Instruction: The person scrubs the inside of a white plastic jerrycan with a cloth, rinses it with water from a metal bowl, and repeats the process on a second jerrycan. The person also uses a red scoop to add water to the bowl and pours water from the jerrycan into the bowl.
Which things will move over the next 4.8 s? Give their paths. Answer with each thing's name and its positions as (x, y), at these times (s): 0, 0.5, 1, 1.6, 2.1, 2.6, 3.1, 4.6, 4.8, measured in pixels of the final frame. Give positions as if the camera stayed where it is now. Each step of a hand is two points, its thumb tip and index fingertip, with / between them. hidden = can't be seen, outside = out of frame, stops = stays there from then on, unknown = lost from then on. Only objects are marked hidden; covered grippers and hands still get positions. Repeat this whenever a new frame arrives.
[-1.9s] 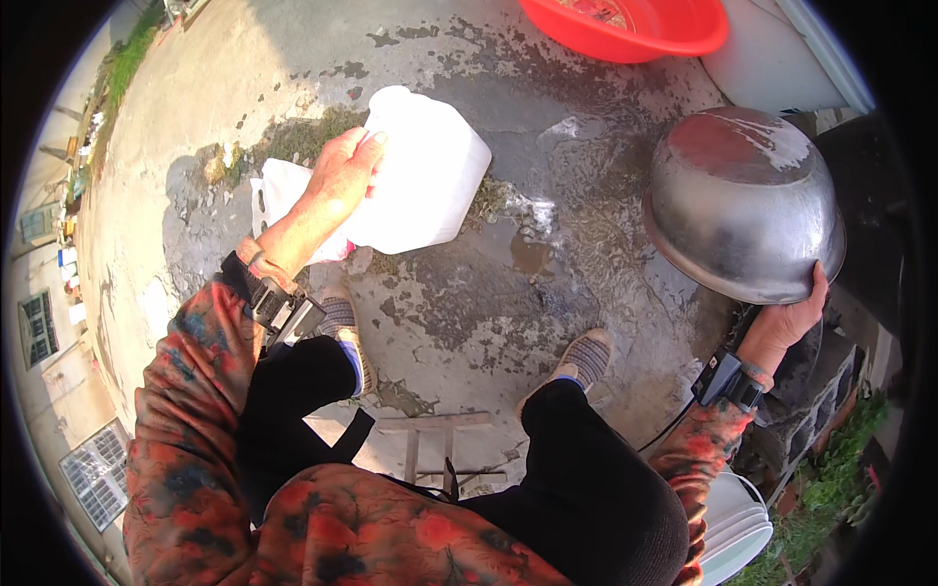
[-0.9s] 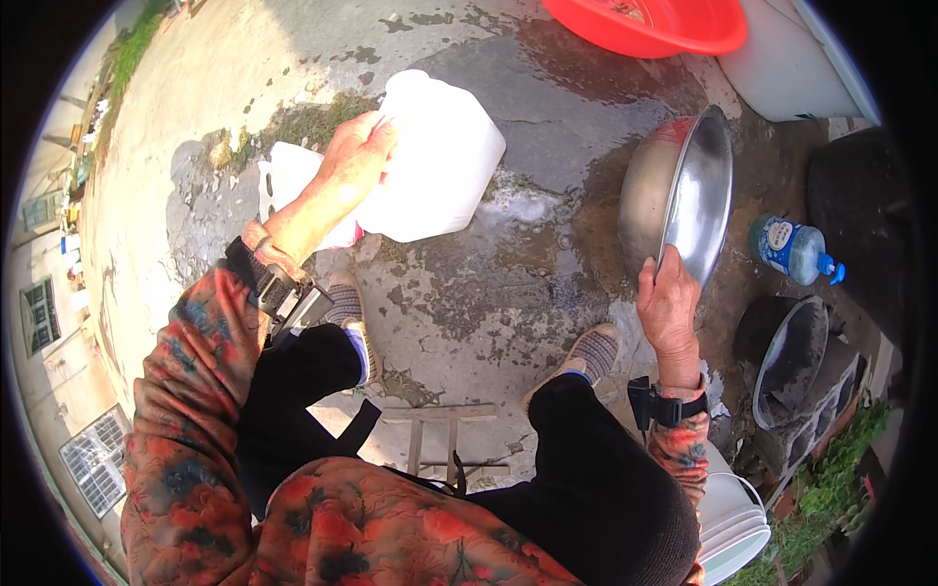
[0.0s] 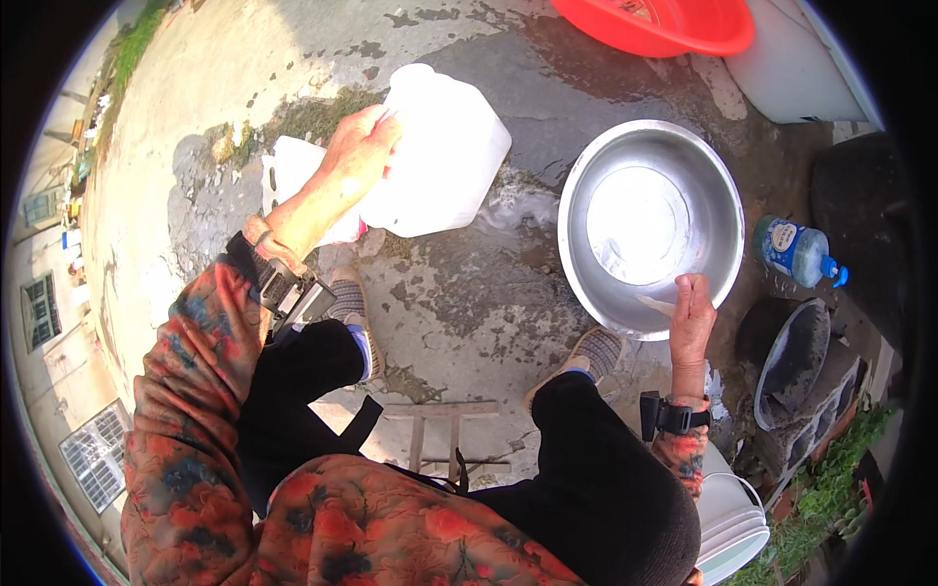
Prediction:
small grayish-white cloth: (660, 305) (719, 338) (647, 254) (659, 220) (684, 224) (617, 281) (623, 270) (634, 286) (645, 294)
right hand: (683, 281)/(681, 288) (747, 314)/(733, 330) (640, 267)/(655, 246) (656, 227)/(672, 218) (671, 230)/(683, 220) (630, 269)/(623, 260) (641, 275)/(636, 262) (644, 287)/(645, 275) (669, 265)/(674, 253)

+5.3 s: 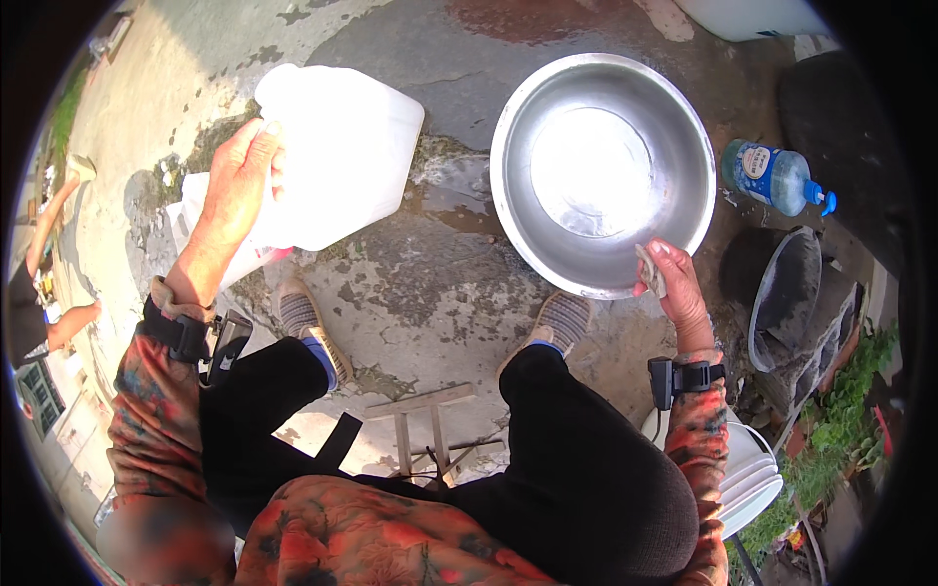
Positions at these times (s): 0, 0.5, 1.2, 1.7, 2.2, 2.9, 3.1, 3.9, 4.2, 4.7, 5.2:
white plastic jerrycan: (339, 154) (337, 154) (336, 154) (337, 153) (325, 173) (299, 218) (295, 219) (294, 213) (295, 214) (290, 250) (289, 238)
small grayish-white cloth: (649, 271) (686, 318) (688, 317) (691, 271) (606, 232) stops
left hand: (275, 125)/(282, 148) (269, 121)/(277, 143) (265, 121)/(273, 143) (278, 122)/(286, 141) (281, 134)/(287, 153) (259, 176)/(266, 197) (257, 179)/(265, 196) (250, 186)/(262, 202) (258, 180)/(267, 196) (246, 208)/(255, 225) (241, 191)/(253, 207)
right hand: (648, 254)/(638, 261) (682, 307)/(671, 311) (682, 310)/(670, 329) (677, 267)/(690, 240) (752, 458)/(769, 446) (771, 439)/(798, 430) unknown

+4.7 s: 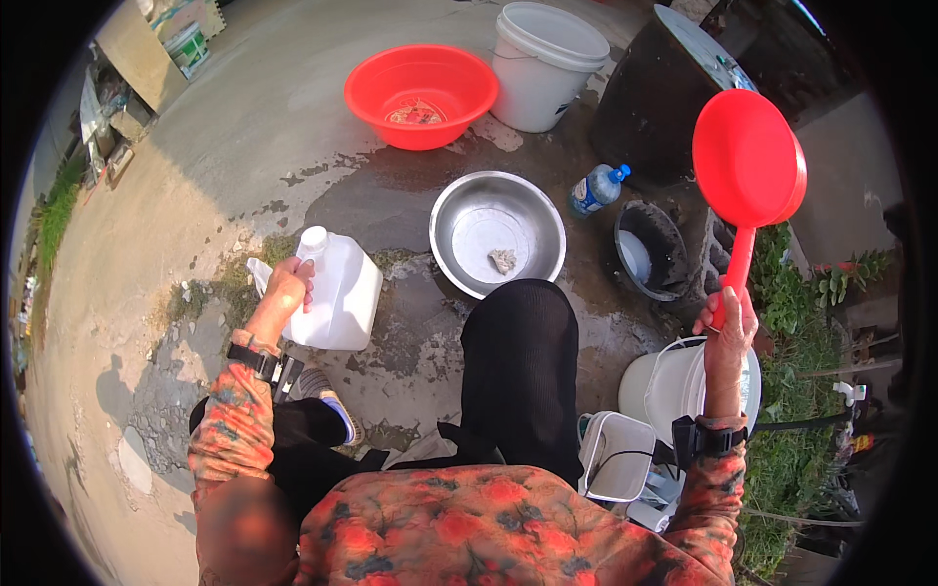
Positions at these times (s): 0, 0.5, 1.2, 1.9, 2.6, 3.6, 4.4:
red plastic scoop: (749, 161) (762, 389) (730, 391) (677, 307) (606, 258) (748, 304) (743, 394)
left hand: (310, 262)/(312, 275) (305, 255)/(308, 269) (299, 263)/(301, 277) (313, 267)/(314, 281) (319, 271)/(319, 284) (323, 268)/(325, 280) (333, 261)/(328, 263)
right hand: (730, 284)/(721, 275) (724, 432)/(736, 437) (708, 415)/(707, 417) (669, 371)/(660, 367) (597, 319)/(603, 319) (703, 373)/(707, 378) (555, 299)/(542, 293)

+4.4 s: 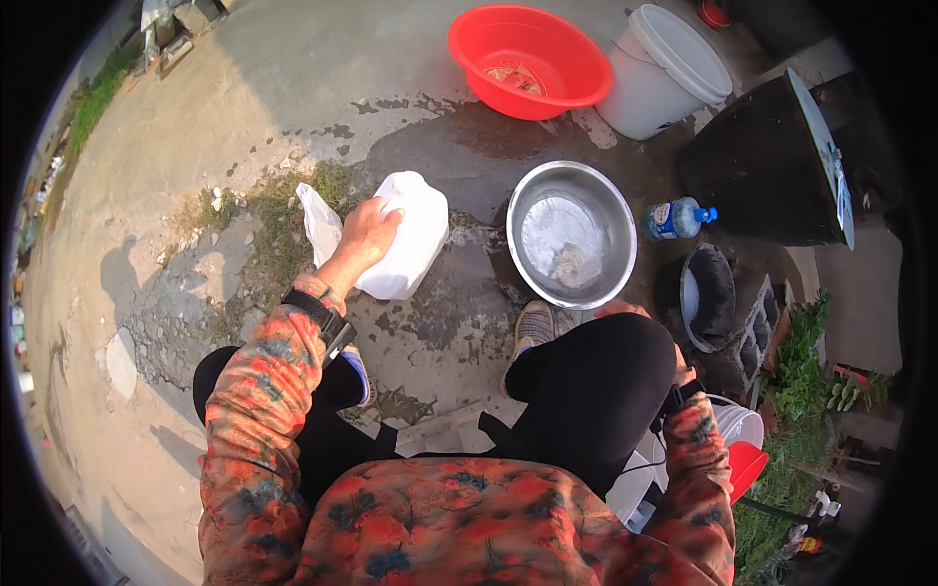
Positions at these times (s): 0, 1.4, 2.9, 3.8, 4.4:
white plastic jerrycan: (405, 236) (431, 212) (439, 214) stops
left hand: (400, 213)/(391, 212) (408, 193)/(402, 207) (419, 201)/(411, 216) (415, 206)/(405, 225) (420, 212)/(416, 218)
right hand: (619, 325)/(608, 314) (529, 239)/(533, 226) (533, 244)/(539, 241) (553, 258)/(556, 257) (525, 199)/(518, 214)

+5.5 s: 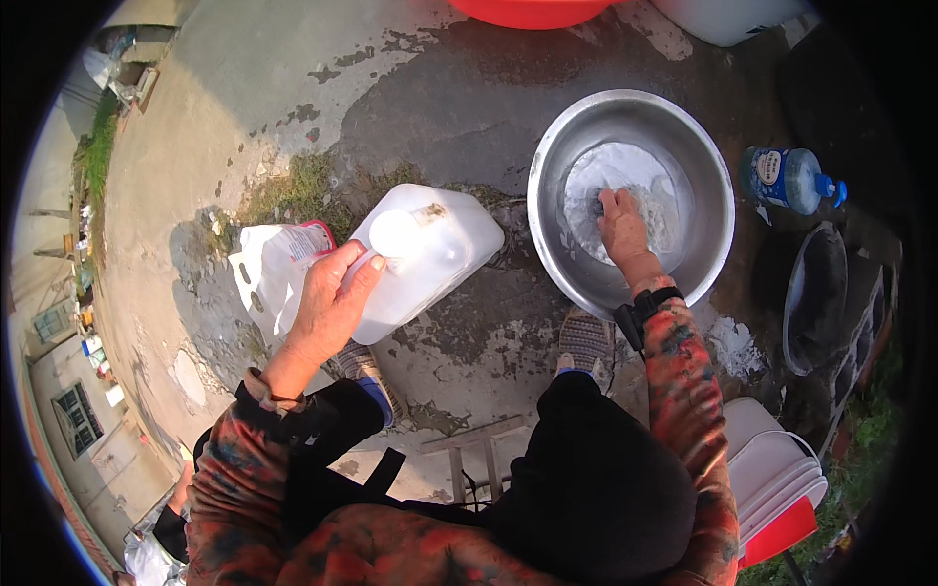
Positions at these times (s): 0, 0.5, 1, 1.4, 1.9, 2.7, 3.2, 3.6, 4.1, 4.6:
steel wool scrubber: (602, 204) (616, 208) (627, 205) (437, 232) (447, 221) (406, 249) (433, 280) (448, 241) (433, 248) (422, 255)
left hand: (379, 263)/(371, 273) (340, 246)/(351, 268) (330, 251)/(348, 282) (360, 271)/(369, 284) (361, 276)/(372, 281) (366, 279)/(375, 291) (362, 275)/(371, 287) (354, 272)/(365, 288) (356, 282)/(369, 292) (354, 285)/(366, 296)
right hand: (602, 220)/(601, 202) (618, 223)/(622, 202) (618, 214)/(626, 198) (461, 259)/(453, 233) (447, 254)/(443, 242) (437, 279)/(420, 251) (453, 320)/(431, 291) (447, 253)/(441, 238) (453, 262)/(440, 248) (448, 268)/(437, 255)

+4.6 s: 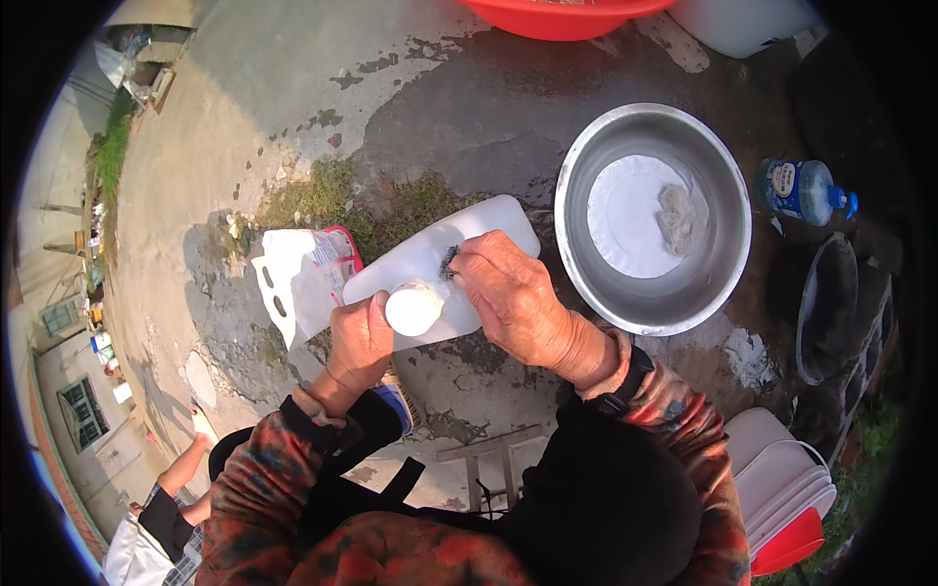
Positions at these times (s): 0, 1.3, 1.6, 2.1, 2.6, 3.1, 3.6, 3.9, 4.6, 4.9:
steel wool scrubber: (450, 264) (481, 244) (461, 229) (510, 237) (524, 229) (517, 216) (648, 233) (478, 262) (414, 279) (403, 293)
left hand: (381, 292)/(393, 304) (379, 293)/(392, 306) (388, 300)/(396, 308) (375, 308)/(388, 321) (369, 318)/(384, 335) (362, 317)/(380, 328) (362, 308)/(379, 320) (371, 299)/(386, 314) (369, 290)/(385, 308) (390, 306)/(397, 324)
right hand: (478, 277)/(469, 264) (484, 278)/(474, 257) (471, 266)/(464, 243) (512, 258)/(507, 242) (521, 242)/(518, 233) (519, 232)/(518, 226) (638, 232)/(645, 224) (502, 280)/(493, 264) (440, 307)/(425, 289) (442, 315)/(419, 296)

